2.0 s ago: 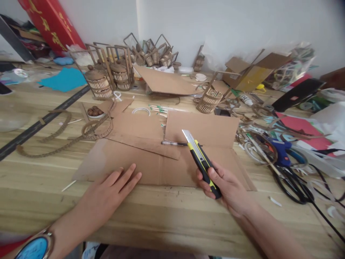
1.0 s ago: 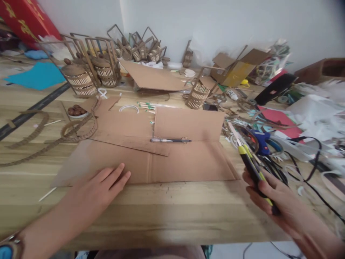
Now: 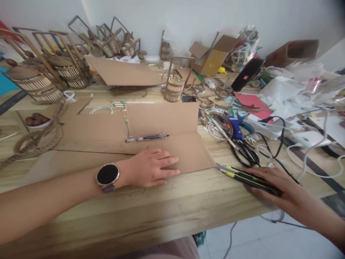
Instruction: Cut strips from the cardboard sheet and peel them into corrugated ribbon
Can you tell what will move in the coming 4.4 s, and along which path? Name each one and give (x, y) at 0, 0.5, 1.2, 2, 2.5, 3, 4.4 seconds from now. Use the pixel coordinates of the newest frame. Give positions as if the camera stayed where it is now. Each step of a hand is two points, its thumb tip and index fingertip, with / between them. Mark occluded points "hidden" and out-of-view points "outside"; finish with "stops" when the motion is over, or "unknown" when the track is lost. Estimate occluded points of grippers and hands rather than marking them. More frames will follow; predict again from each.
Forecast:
black and yellow utility knife: (249, 179) (245, 181) (233, 173) (225, 182) (218, 167) (212, 171) (196, 175)
left hand: (167, 182)/(177, 173) (168, 181)/(180, 175) (171, 175)/(181, 169) (173, 171)/(181, 162) (159, 165)/(168, 159) (159, 164)/(168, 158) (160, 157)/(168, 148)
right hand: (250, 186)/(242, 171) (246, 188)/(237, 175) (233, 177)/(228, 165) (225, 188)/(222, 175) (217, 171)/(216, 161) (212, 177)/(210, 165) (197, 182)/(195, 169)

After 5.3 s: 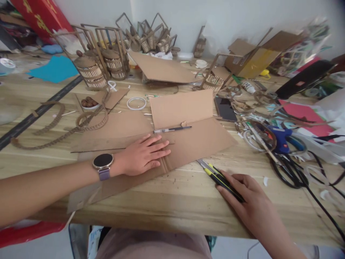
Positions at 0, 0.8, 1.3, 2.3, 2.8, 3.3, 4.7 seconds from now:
black and yellow utility knife: (221, 181) (214, 185) (211, 174) (202, 177) (202, 182) (201, 180) (197, 180)
left hand: (160, 164)/(170, 152) (160, 163)/(170, 150) (166, 158)/(173, 145) (166, 156)/(171, 142) (166, 156)/(171, 142) (167, 157)/(172, 144) (172, 151)/(175, 139)
right hand: (221, 186)/(218, 171) (215, 190)/(211, 175) (213, 181)/(209, 167) (205, 184)/(199, 169) (203, 184)/(196, 170) (205, 185)/(196, 171) (199, 187)/(194, 171)

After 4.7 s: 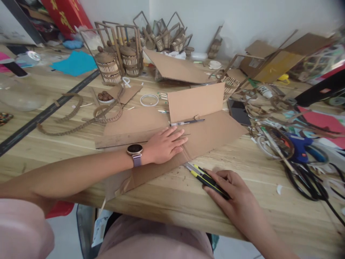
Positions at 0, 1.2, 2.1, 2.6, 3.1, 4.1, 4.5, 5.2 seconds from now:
black and yellow utility knife: (207, 181) (194, 190) (189, 190) (189, 191) (191, 189) (180, 194) (168, 202) (155, 203)
thin wooden stick: (102, 207) (102, 207) (100, 173) (99, 162) (100, 133) stops
left hand: (183, 149)/(186, 138) (159, 158)/(169, 147) (127, 213)/(137, 173) (88, 168)/(92, 164) (136, 158)/(145, 145) unknown
right hand: (209, 188)/(205, 172) (199, 198)/(195, 178) (195, 197)/(190, 176) (194, 195)/(190, 176) (194, 195)/(190, 176) (187, 201)/(183, 180) (176, 206)/(171, 185) (168, 206)/(164, 189)

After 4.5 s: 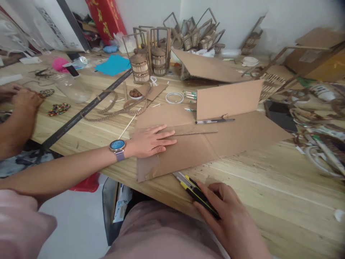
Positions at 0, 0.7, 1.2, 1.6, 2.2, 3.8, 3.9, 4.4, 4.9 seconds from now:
black and yellow utility knife: (195, 194) (185, 191) (178, 190) (178, 185) (174, 201) (227, 195) stops
large cardboard sheet with flap: (202, 132) (202, 132) (202, 132) (202, 132) (202, 132) (201, 130) (202, 129) (207, 126) (207, 109)
right hand: (199, 202)/(195, 181) (191, 200)/(187, 183) (184, 197)/(177, 181) (187, 190)/(179, 177) (178, 208)/(172, 188) (270, 123)/(274, 121) (274, 124)/(276, 123) (305, 128)/(301, 130) unknown

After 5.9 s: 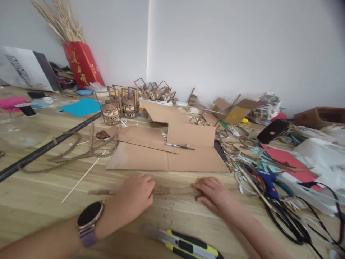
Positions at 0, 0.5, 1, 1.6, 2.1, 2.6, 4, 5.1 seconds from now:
long printed cardboard strip: (167, 191) (174, 142) (162, 147) (148, 170) (148, 169) (148, 165) (151, 170) (149, 167)
black smartphone: (220, 150) (220, 150) (220, 150) (220, 150) (218, 143) (217, 144) (240, 147) (220, 148)
left hand: (147, 190)/(149, 195) (163, 180)/(166, 180) (166, 148)/(166, 147) (156, 172)/(160, 172) (156, 176)/(159, 177) (156, 177)/(159, 177) (160, 177)/(160, 179) (155, 166)/(154, 181)
right hand: (196, 199)/(191, 187) (196, 171)/(193, 170) (181, 182)/(178, 179) (200, 154)/(199, 154) (214, 146)/(217, 144) (214, 138)/(215, 138) (246, 140)/(230, 138) (194, 157)/(194, 163)

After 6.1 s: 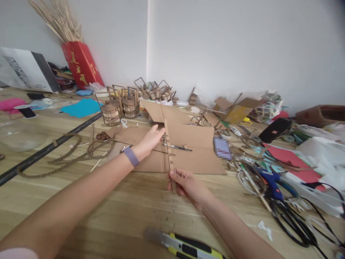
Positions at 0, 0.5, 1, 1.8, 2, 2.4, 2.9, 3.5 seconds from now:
black and yellow utility knife: (188, 246) (188, 246) (174, 226) (178, 206) (180, 207) (180, 205) (179, 207) (174, 204)
long printed cardboard strip: (168, 144) (159, 145) (161, 149) (164, 155) stops
left hand: (165, 129)/(164, 126) (167, 177)/(165, 181) (166, 176)/(166, 181) (173, 192)/(166, 195) (173, 193)/(165, 195) (173, 194)/(164, 196) (172, 193)/(165, 195) (159, 201)/(162, 202)
right hand: (168, 170)/(169, 179) (161, 168)/(165, 177) (183, 237)/(171, 223) (169, 202)/(167, 201) (168, 201)/(169, 207) (169, 201)/(169, 210) (171, 200)/(168, 206) (170, 199)/(170, 204)

